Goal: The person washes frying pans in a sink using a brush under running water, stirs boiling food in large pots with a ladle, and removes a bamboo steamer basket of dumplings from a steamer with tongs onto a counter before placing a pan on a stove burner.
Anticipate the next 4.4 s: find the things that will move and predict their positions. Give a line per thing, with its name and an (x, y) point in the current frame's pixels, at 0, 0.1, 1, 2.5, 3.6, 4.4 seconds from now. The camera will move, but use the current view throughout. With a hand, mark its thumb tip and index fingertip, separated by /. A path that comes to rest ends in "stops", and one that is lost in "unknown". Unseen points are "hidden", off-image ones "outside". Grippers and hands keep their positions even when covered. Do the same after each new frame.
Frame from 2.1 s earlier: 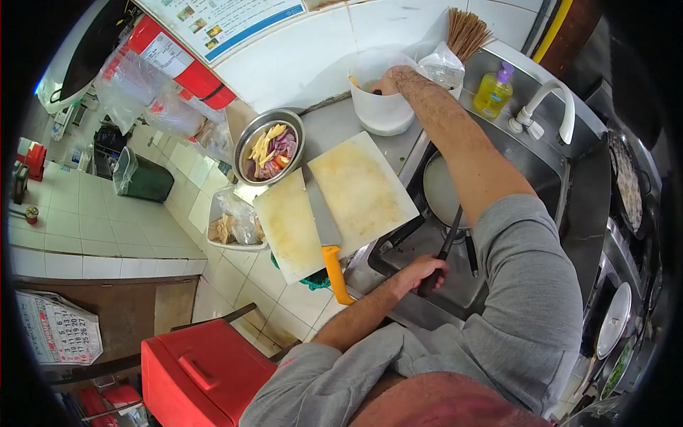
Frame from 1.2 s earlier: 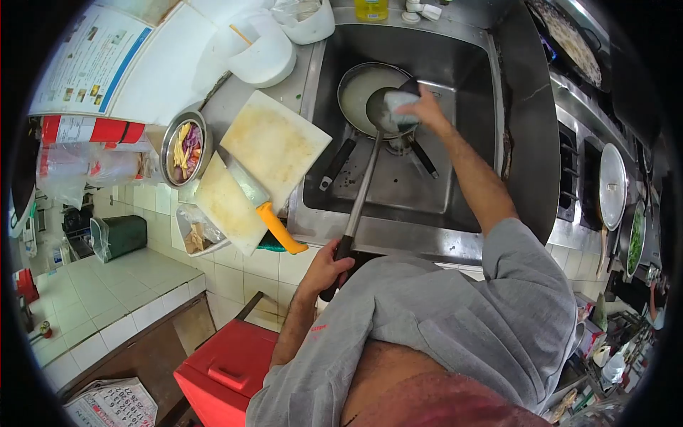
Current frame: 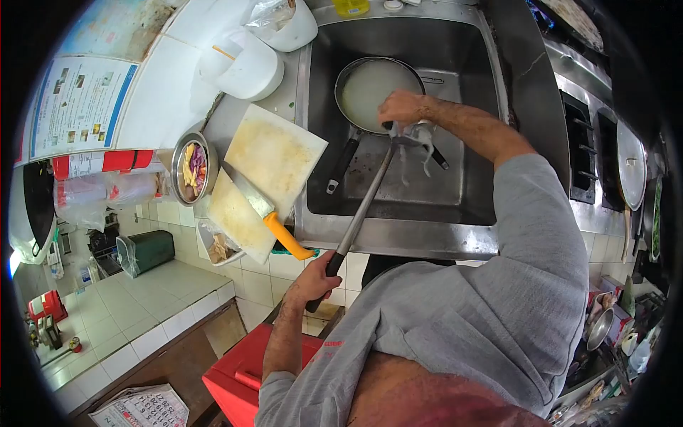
long metal ladle with black handle: (368, 197) (367, 197) (441, 146) (415, 140) stops
dark scouring sponge: (397, 125) (402, 120) (443, 123) (230, 65) stops
bamboo wok brush: outside outside outside outside (389, 114) (375, 93)
left hand: (341, 283)/(342, 261) (343, 281)/(343, 259) (444, 181)/(440, 179) outside (349, 157)/(342, 150) (367, 171)/(363, 162)
right hand: (400, 128)/(387, 122) (401, 126)/(389, 116) (437, 122)/(452, 114) outside (414, 126)/(399, 112) (383, 110)/(378, 105)

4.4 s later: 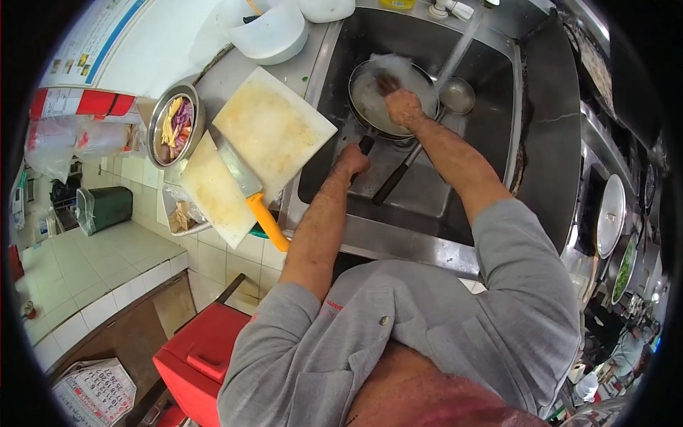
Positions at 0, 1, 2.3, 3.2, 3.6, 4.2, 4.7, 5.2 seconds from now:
bamboo wok brush: (393, 91) (382, 96) (383, 90) (397, 113) (378, 109) (392, 113) (390, 92) (381, 84)
left hand: (363, 167)/(359, 156) (356, 160)/(354, 153) (436, 56)/(434, 46) (367, 163)/(358, 153) (366, 164)/(356, 152) (362, 159)/(354, 150) stops
right hand: (395, 109)/(391, 103) (397, 117)/(387, 94) (390, 108)/(386, 102) (430, 126)/(406, 110) (395, 129)/(388, 116) (403, 112)/(401, 110) (395, 100)/(394, 94) (393, 90)/(391, 84)

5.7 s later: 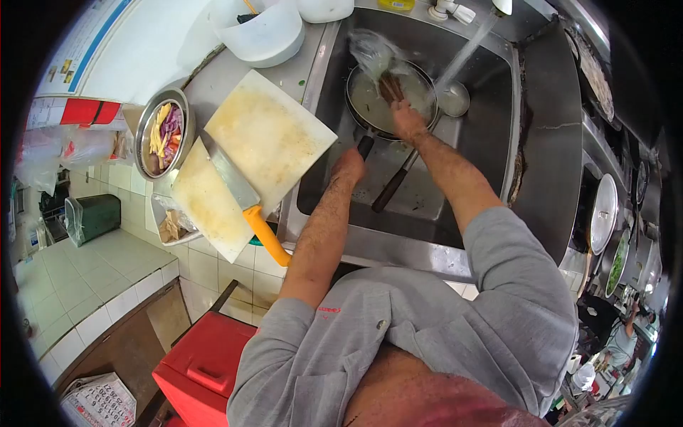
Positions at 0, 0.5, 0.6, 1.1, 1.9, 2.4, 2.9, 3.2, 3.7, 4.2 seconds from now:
bamboo wok brush: (394, 94) (414, 104) (387, 94) (398, 98) (428, 124) (379, 109) (394, 93) (422, 117) (437, 115) (401, 120)
right hand: (398, 118)/(402, 105) (412, 122)/(416, 116) (394, 111)/(397, 106) (412, 109)/(409, 102) (457, 129)/(439, 117) (382, 121)/(378, 114) (404, 110)/(403, 99) (423, 136)/(425, 132) (453, 135)/(444, 125) (423, 135)/(402, 114)

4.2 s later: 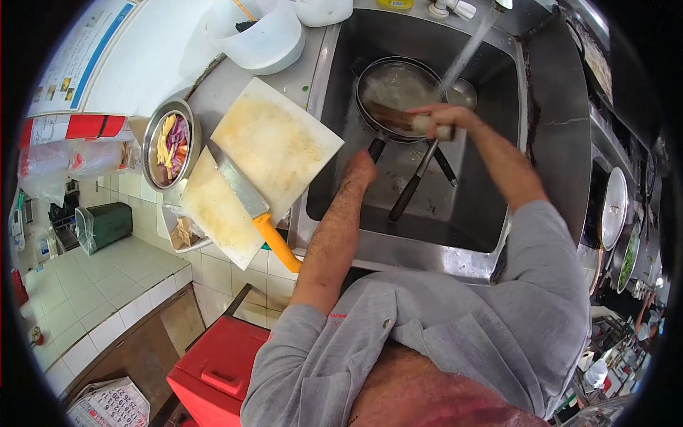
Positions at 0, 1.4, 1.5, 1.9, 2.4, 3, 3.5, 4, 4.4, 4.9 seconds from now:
bamboo wok brush: (408, 121) (417, 120) (392, 100) (389, 119) (423, 93) (423, 100) (395, 89) (451, 102) (401, 121) outside
left hand: (369, 166)/(365, 159) (364, 162)/(361, 157) (366, 162)/(362, 157) (365, 163)/(362, 156) (363, 160)/(361, 157) (364, 163)/(360, 156) (362, 162)/(360, 156) (363, 162)/(360, 157) (379, 168)/(367, 161) (406, 148)/(404, 159)
right hand: (430, 136)/(408, 115) (443, 134)/(422, 120) (398, 112)/(396, 97) (400, 139)/(393, 126) (439, 107)/(433, 96) (441, 118)/(430, 101) (376, 83)/(388, 82) (459, 124)/(456, 109) (404, 139)/(409, 123) outside

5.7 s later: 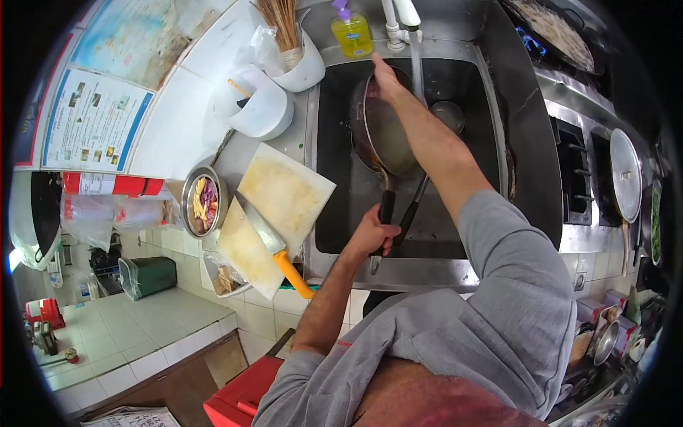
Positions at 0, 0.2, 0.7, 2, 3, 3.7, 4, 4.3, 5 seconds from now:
steel frying pan with black handle: (382, 123) (399, 113) (398, 111) (402, 98) (442, 110) (439, 91) (442, 77) (423, 68) (402, 96)
left hand: (399, 226)/(390, 213) (409, 219)/(401, 206) (406, 225)/(397, 213) (411, 213)/(406, 199) (440, 63)/(447, 61) (447, 147)/(438, 131) (425, 159)/(404, 143) (422, 183)/(414, 179) (405, 206)/(400, 200)
right hand: (374, 61)/(366, 76) (352, 102)/(358, 108) (415, 75)/(423, 60) (406, 150)/(409, 159) (463, 152)/(473, 138) (468, 133)/(476, 119) (468, 124)/(472, 113) (428, 114)/(428, 111) (444, 104)/(450, 107)

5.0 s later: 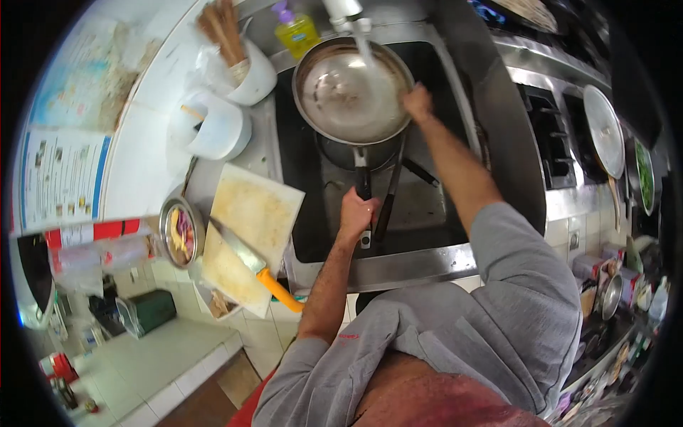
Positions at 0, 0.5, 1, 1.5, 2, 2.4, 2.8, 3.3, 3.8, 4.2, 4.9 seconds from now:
steel frying pan with black handle: (353, 91) (383, 97) (367, 103) (371, 106) (353, 119) (338, 113) (375, 142) (359, 141) (386, 153) stops
left hand: (378, 203)/(372, 197) (391, 210)/(385, 206) (393, 209)/(385, 206) (394, 213)/(386, 207) (348, 226)/(339, 219) (361, 209)/(349, 206) (389, 201)/(386, 203) (411, 191)/(410, 194) (414, 203)/(409, 208) (541, 247)/(534, 234) (618, 253)/(622, 247)
right hand: (403, 90)/(410, 92) (384, 101)/(389, 99) (330, 151)/(337, 146) (361, 144)/(364, 143) (394, 74)/(392, 66) (427, 152)/(426, 146) (453, 209)/(452, 203) (490, 290)/(490, 289) (490, 337)/(491, 334) (500, 351)/(498, 352) (530, 331)/(529, 331)

